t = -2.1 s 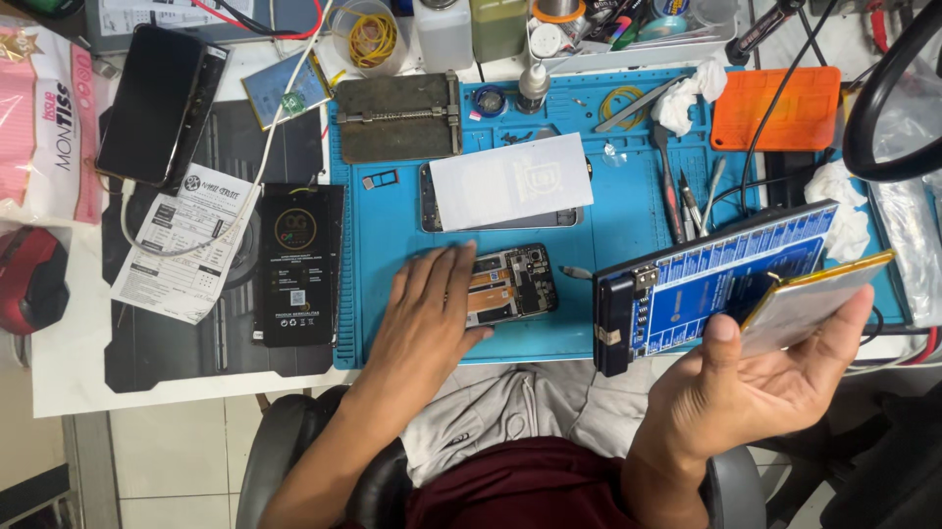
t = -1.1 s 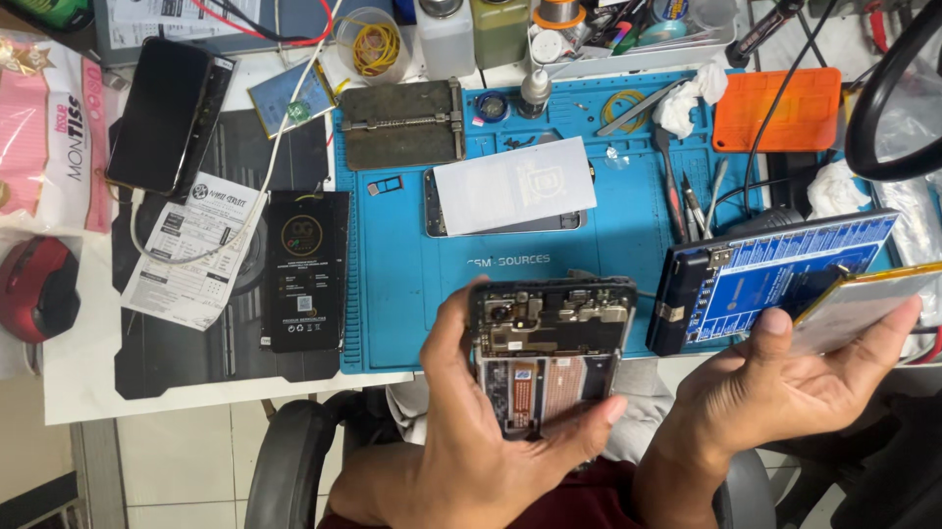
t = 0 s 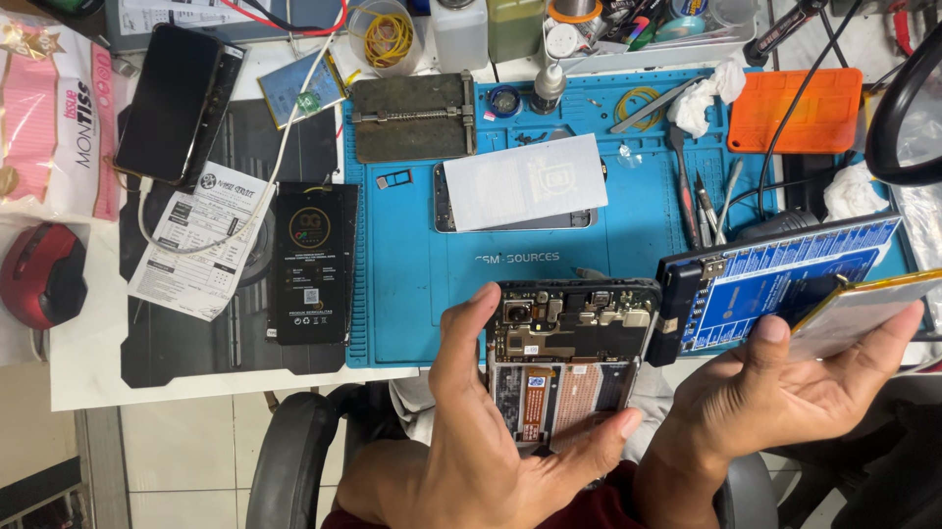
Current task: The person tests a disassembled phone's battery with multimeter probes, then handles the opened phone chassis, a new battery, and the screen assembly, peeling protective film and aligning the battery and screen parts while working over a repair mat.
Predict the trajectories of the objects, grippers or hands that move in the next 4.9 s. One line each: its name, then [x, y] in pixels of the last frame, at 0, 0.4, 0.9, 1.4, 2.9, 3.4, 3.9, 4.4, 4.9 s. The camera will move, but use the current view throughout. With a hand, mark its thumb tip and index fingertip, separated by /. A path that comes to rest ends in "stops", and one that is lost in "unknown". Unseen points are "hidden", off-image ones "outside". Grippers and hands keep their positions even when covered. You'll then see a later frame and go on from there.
opened phone chassis: [564, 378] [561, 373] [554, 368] [548, 366] [505, 302] stops
blue battery activation board: [771, 288] [766, 287] [761, 287] [754, 285] [716, 311] [687, 341] [688, 338] [677, 336] [688, 316]
silver battery with yellow edges: [862, 313] [860, 313] [854, 312] [844, 310] [826, 341] [802, 377] [796, 376] [784, 368] [786, 350]
left hand: [629, 427]/[479, 299] [620, 419]/[475, 285] [614, 406]/[471, 284] [608, 403]/[467, 284] [512, 350]/[544, 229] [496, 344]/[544, 241] [498, 349]/[529, 241] [518, 277]/[542, 232] [587, 296]/[615, 249]
right hand: [765, 312]/[910, 299] [763, 314]/[905, 300] [758, 312]/[900, 298] [750, 309]/[887, 296] [730, 345]/[886, 330] [699, 381]/[880, 372] [689, 373]/[872, 374] [681, 372]/[859, 362] [689, 349]/[853, 342]

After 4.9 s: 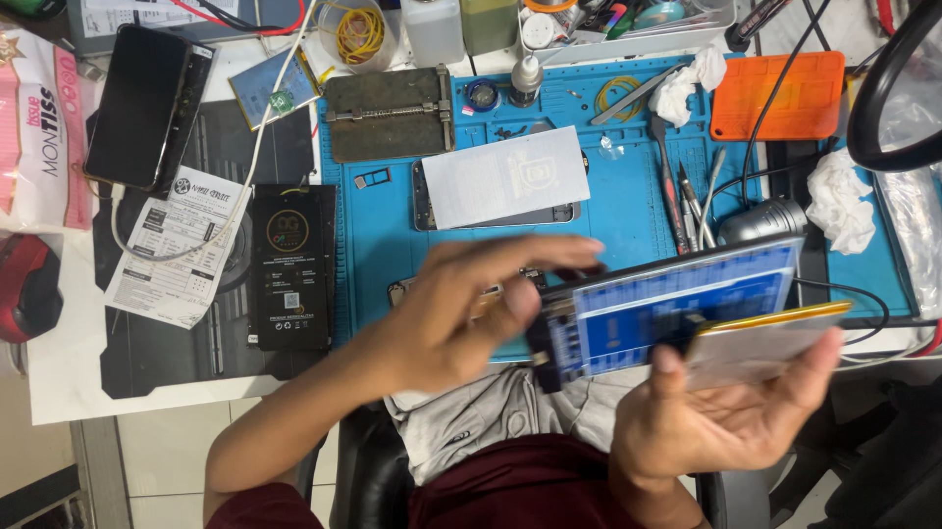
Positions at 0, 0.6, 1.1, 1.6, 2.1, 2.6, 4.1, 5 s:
opened phone chassis: [478, 301] [475, 297] [506, 326] [535, 369] [533, 380] [503, 307] [461, 290] [461, 290]
blue battery activation board: [665, 312] [744, 284] [777, 270] [764, 269] [756, 271] [745, 301] [651, 332] [608, 323]
silver battery with yellow edges: [762, 344] [840, 320] [858, 315] [840, 313] [839, 313] [848, 349] [758, 367] [681, 360]
left hand: [556, 297]/[586, 247] [467, 343]/[455, 249] [555, 391]/[452, 254] [597, 439]/[422, 273] [605, 445]/[427, 284] [511, 359]/[509, 220] [479, 297]/[505, 249] [578, 355]/[600, 288]
right hand: [665, 345]/[830, 334] [741, 316]/[905, 320] [771, 303]/[920, 305] [750, 304]/[905, 306] [749, 305]/[905, 307] [736, 336]/[913, 349] [659, 373]/[835, 355] [597, 369]/[756, 340]

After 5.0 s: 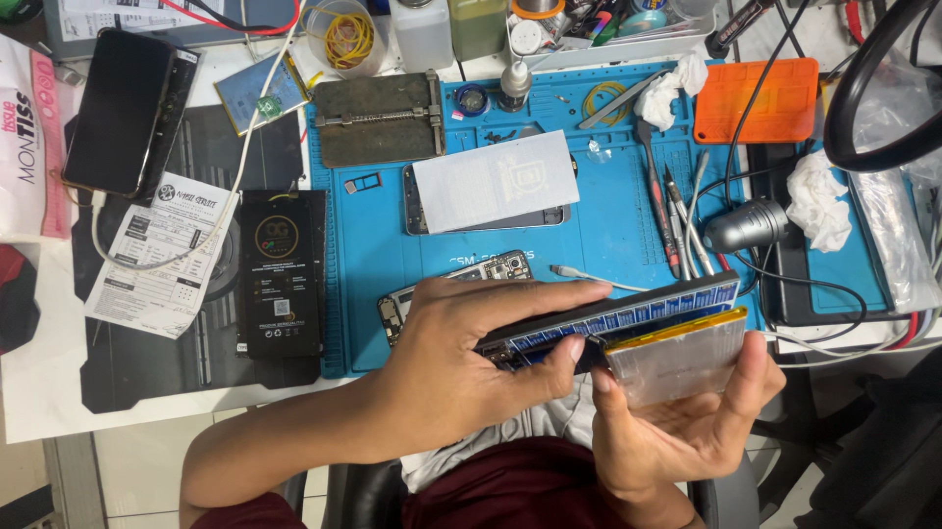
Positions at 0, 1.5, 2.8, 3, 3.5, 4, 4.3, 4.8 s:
blue battery activation board: [606, 322] [594, 315] [596, 332] [596, 333] [621, 349] [637, 359] [641, 361] [645, 362]
silver battery with yellow edges: [677, 357] [657, 348] [657, 357] [655, 358] [658, 352] [667, 372] [679, 375] [668, 385]
left hand: [580, 353]/[600, 287] [573, 338]/[591, 281] [576, 343]/[595, 303] [576, 344]/[595, 303] [595, 392]/[607, 330] [596, 399]/[604, 350] [593, 403]/[602, 357] [594, 411]/[598, 362]
right hand: [595, 368]/[749, 336] [584, 372]/[731, 322] [585, 375]/[726, 328] [585, 376]/[725, 334] [593, 380]/[721, 340] [588, 396]/[723, 349] stops

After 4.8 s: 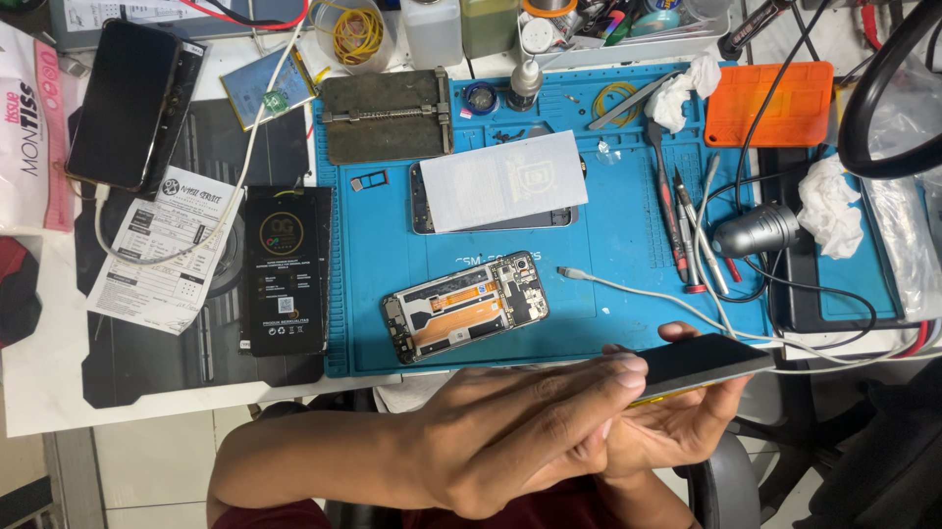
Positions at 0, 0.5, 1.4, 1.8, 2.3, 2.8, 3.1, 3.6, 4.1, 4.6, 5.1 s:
blue battery activation board: [656, 369] [665, 387] [610, 336] [608, 339] [604, 344] [570, 366] [567, 372] [564, 375] [565, 356] [552, 362] [555, 356]
silver battery with yellow edges: [677, 392] [684, 384] [699, 367] [727, 363] [728, 362] [725, 405] [725, 412] [726, 409] [703, 328] [657, 320] [658, 321]
left hand: [607, 420]/[614, 370] [602, 420]/[617, 386] [574, 355]/[603, 296] [573, 352]/[600, 290] [564, 352]/[593, 297] [529, 358]/[560, 311] [528, 366]/[559, 319] [524, 373]/[555, 329] [542, 370]/[558, 299] [566, 334]/[567, 289] [567, 340]/[562, 296]
right hand: [598, 400]/[738, 360] [593, 412]/[735, 394] [626, 394]/[760, 332] [660, 408]/[773, 328] [666, 411]/[775, 329] [658, 464]/[755, 371] [656, 476]/[746, 378] [664, 463]/[760, 363] [639, 356]/[752, 295] [602, 355]/[704, 278] [600, 357]/[701, 276]

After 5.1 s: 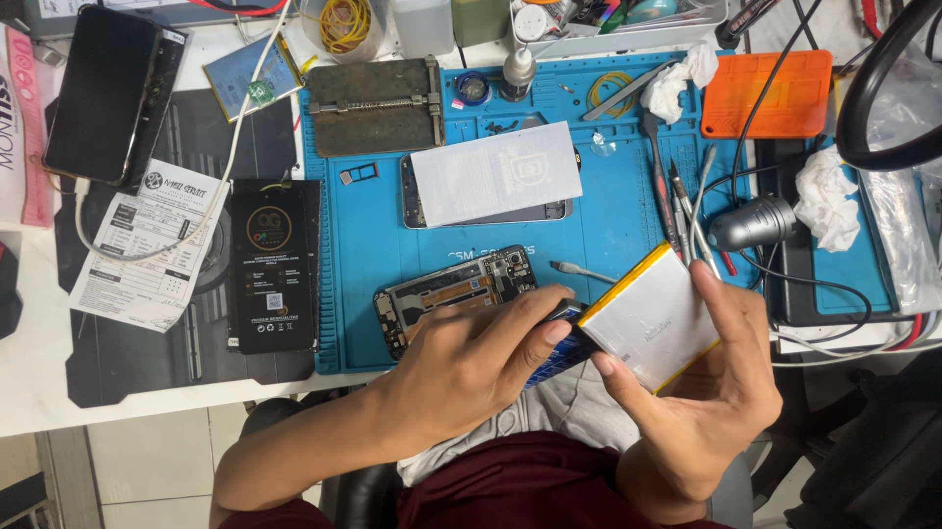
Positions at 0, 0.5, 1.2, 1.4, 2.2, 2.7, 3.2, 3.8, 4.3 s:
blue battery activation board: [548, 353] [549, 356] [535, 384] [538, 387] [534, 380] [546, 355] [565, 353] [566, 355] [573, 358]
silver battery with yellow edges: [652, 317] [648, 318] [646, 309] [647, 300] [654, 300] [667, 317] [703, 350] [697, 355] [703, 350]
left hand: [560, 336]/[554, 292] [551, 334]/[553, 302] [557, 325]/[555, 313] [547, 321]/[565, 309] [562, 335]/[570, 301] [567, 365]/[572, 313] [599, 392]/[600, 334] [588, 389]/[610, 344] [590, 393]/[618, 340]
right hand: [593, 353]/[696, 271] [591, 357]/[695, 266] [602, 352]/[686, 254] [602, 351]/[674, 245] [606, 350]/[683, 246] [615, 362]/[727, 269] [645, 331]/[774, 327] [605, 355]/[769, 321] [613, 344]/[780, 302]

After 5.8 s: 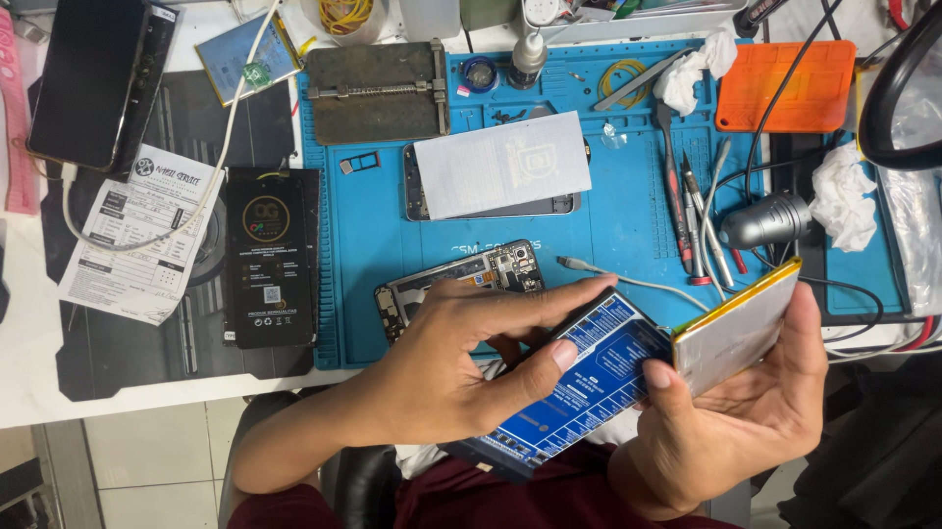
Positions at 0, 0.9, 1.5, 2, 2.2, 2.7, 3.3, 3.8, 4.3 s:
blue battery activation board: [567, 385] [564, 377] [565, 382] [566, 379] [569, 376] [575, 372] [571, 364] stops
silver battery with yellow edges: [736, 328] [738, 308] [742, 309] [745, 307] [750, 306] [757, 303] stops
left hand: [574, 358]/[610, 279] [541, 351]/[593, 262] [542, 352]/[595, 270] [538, 353]/[595, 278] [539, 351]/[595, 277] [533, 352]/[595, 279] [524, 348]/[582, 279] stops
right hand: [657, 355]/[802, 286] [661, 341]/[792, 270] [665, 347]/[792, 270] [668, 343]/[792, 273] [677, 341]/[798, 269] [681, 333]/[802, 268] [680, 330]/[799, 261] stops

